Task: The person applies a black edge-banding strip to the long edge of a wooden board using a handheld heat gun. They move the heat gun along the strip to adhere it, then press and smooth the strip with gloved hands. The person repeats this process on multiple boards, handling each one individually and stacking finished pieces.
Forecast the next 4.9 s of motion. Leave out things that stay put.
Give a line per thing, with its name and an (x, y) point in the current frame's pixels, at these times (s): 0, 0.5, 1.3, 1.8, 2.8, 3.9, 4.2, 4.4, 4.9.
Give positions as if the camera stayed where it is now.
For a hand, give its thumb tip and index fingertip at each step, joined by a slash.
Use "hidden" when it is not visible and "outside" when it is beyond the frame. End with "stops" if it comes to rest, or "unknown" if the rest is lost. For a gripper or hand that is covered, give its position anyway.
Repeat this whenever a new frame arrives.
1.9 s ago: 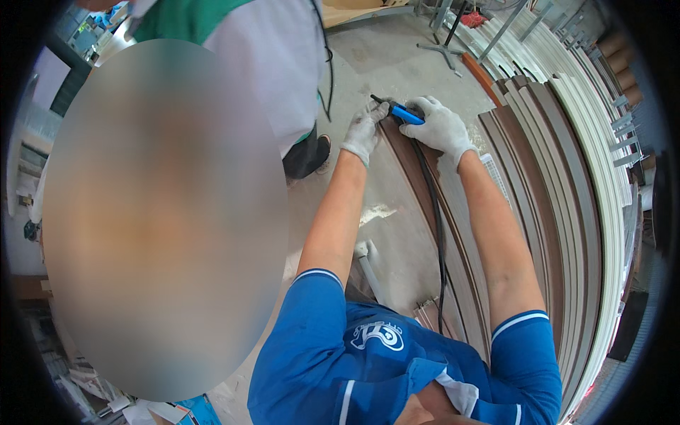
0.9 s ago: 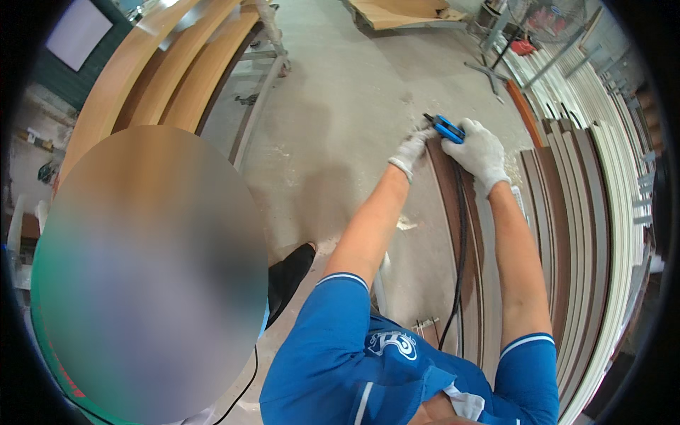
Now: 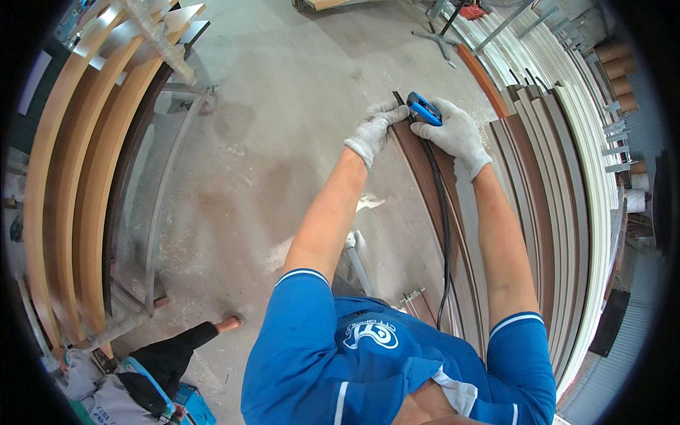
blue and black handheld tool: (424, 109) (421, 113) (425, 113) (444, 158) (456, 223) (489, 257) (487, 261) (485, 265) (483, 269)
long black rubber strip: (444, 212) (449, 214) (455, 208) (452, 249) (465, 202) (495, 193) (494, 198) (492, 198) (491, 203)
left hand: (405, 109)/(408, 104) (410, 111)/(414, 105) (422, 115)/(425, 112) (425, 109)/(423, 114) (438, 86)/(435, 86) (445, 86)/(451, 71) (451, 101)/(470, 97) (450, 99)/(466, 96) (448, 101)/(462, 93)
right hand: (416, 129)/(426, 108) (420, 126)/(432, 114) (430, 126)/(438, 110) (446, 171)/(454, 164) (466, 231)/(476, 222) (494, 260)/(503, 252) (492, 265)/(502, 257) (490, 269)/(501, 259) (488, 269)/(500, 262)

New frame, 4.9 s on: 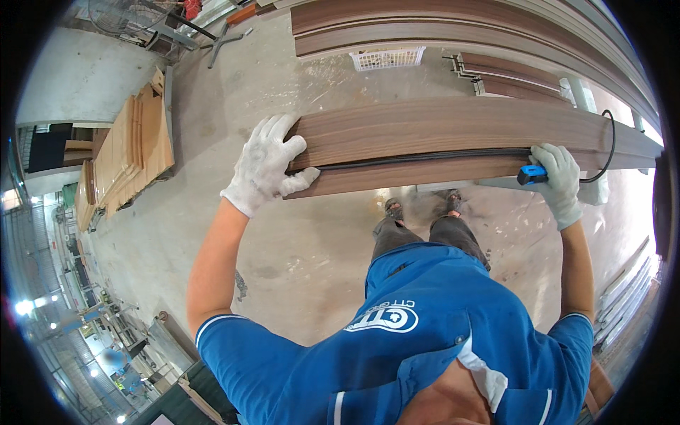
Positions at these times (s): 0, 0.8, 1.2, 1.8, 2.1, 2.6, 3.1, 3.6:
blue and black handheld tool: (533, 174) (533, 172) (536, 178) (536, 173) (535, 167) (544, 158) (545, 107) (369, 187)
long black rubber strip: (473, 153) (480, 158) (487, 166) (496, 161) (498, 158) (518, 153) (452, 163) (486, 192)
left hand: (309, 172)/(295, 148) (334, 172)/(315, 149) (345, 169)/(328, 146) (376, 167)/(363, 140) (396, 165)/(381, 136) (501, 162)/(499, 145) (523, 175)/(519, 161) (265, 179)/(271, 167)
right hand: (534, 160)/(536, 147) (537, 166)/(538, 153) (540, 176)/(542, 164) (535, 173)/(542, 160) (541, 166)/(544, 157) (548, 164)/(549, 152) (548, 127)/(544, 93) (390, 204)/(376, 178)

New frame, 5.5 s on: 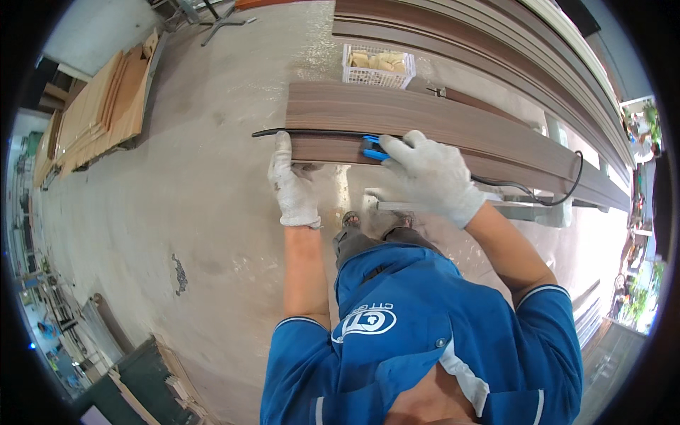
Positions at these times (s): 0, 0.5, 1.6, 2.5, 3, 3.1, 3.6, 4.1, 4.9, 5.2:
blue and black handheld tool: (376, 149) (478, 179) (524, 186) (527, 190) (524, 190) (524, 189) (521, 183) (583, 209) (583, 208) (585, 220)
long black rubber strip: (483, 181) (455, 163) (488, 164) (489, 158) (505, 163) (512, 165) (558, 174) (557, 187) (561, 190) (558, 198)
left hand: (278, 137)/(295, 130) (355, 142)/(332, 106) (351, 141)/(359, 85) (387, 144)/(378, 117) (456, 156)/(451, 137) (472, 159)/(466, 142) (511, 165)/(507, 152) stops
right hand: (391, 165)/(389, 144) (479, 188)/(488, 165) (533, 187)/(532, 178) (523, 182)/(529, 170) (519, 180)/(528, 169) (519, 180)/(528, 169) (524, 181)/(530, 171) (585, 215)/(587, 209) (580, 216)/(582, 208) (580, 226)/(582, 219)

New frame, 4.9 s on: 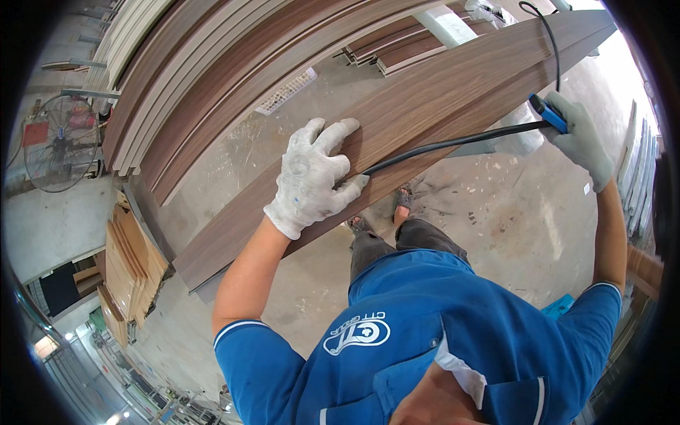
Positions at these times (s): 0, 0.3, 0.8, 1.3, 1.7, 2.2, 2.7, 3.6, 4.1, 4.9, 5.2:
blue and black handheld tool: (549, 115) (560, 134) (526, 108) (521, 86) (535, 94) (524, 86) (536, 80) (545, 79) (536, 81) stops
long black rubber strip: (478, 137) (478, 155) (460, 126) (452, 118) (457, 128) (447, 120) (361, 178) (343, 196) (386, 164) (421, 144) (434, 136)
left hand: (355, 183)/(331, 178) (357, 182)/(335, 176) (358, 184)/(328, 178) (354, 186)/(327, 180) (352, 187)/(327, 180) (342, 200)/(321, 180) (217, 281)/(199, 272) (212, 279)/(191, 276) (259, 250)/(237, 252) (315, 216)/(293, 214) (338, 199)/(319, 196)
right hand: (550, 131)/(547, 115) (557, 149)/(555, 135) (536, 100)/(533, 92) (527, 82)/(525, 71) (528, 98)/(524, 84) (530, 84)/(522, 67) (539, 80)/(532, 63) (544, 76)/(541, 63) (537, 82)/(535, 66) stops

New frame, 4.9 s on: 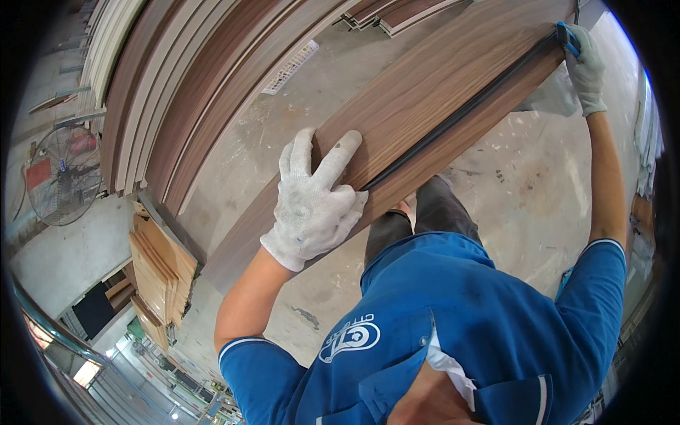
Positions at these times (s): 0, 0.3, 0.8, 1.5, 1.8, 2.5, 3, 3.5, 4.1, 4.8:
blue and black handheld tool: (568, 40) (568, 41) (566, 42) (558, 43) hidden hidden hidden (597, 26) (587, 18) (592, 23)
long black rubber strip: (467, 108) (479, 98) (503, 75) (530, 50) (571, 44) (565, 29) (579, 48) (564, 35) (553, 31) (570, 23)
left hand: (356, 203)/(331, 206) (383, 181)/(360, 181) (431, 139)/(410, 136) (504, 77)/(489, 67) (498, 78)/(485, 70) (498, 83)/(485, 73) (500, 81)/(485, 74) (511, 77)/(491, 74) (500, 84)/(489, 74) (541, 55)/(536, 41)

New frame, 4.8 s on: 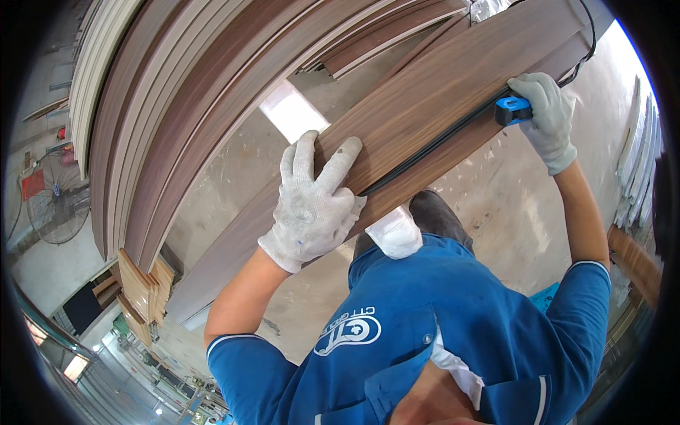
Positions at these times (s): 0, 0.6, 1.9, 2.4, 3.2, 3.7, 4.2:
blue and black handheld tool: (513, 110) (515, 117) (619, 61) (586, 62) (591, 64) (592, 53) (594, 56)
long black rubber strip: (433, 145) (446, 137) (556, 84) (537, 76) (537, 72) (539, 66) (545, 62)
left hand: (351, 211)/(329, 210) (370, 194)/(346, 192) (465, 121)/(449, 113) (456, 129)/(442, 122) (459, 128)/(445, 120) (457, 128)/(446, 119) (484, 114)/(471, 103)
right hand: (519, 99)/(513, 81) (518, 103)/(519, 91) (619, 77)/(615, 62) (594, 60)/(590, 52) (595, 58)/(589, 47) (589, 49)/(585, 35) (588, 51)/(585, 37)

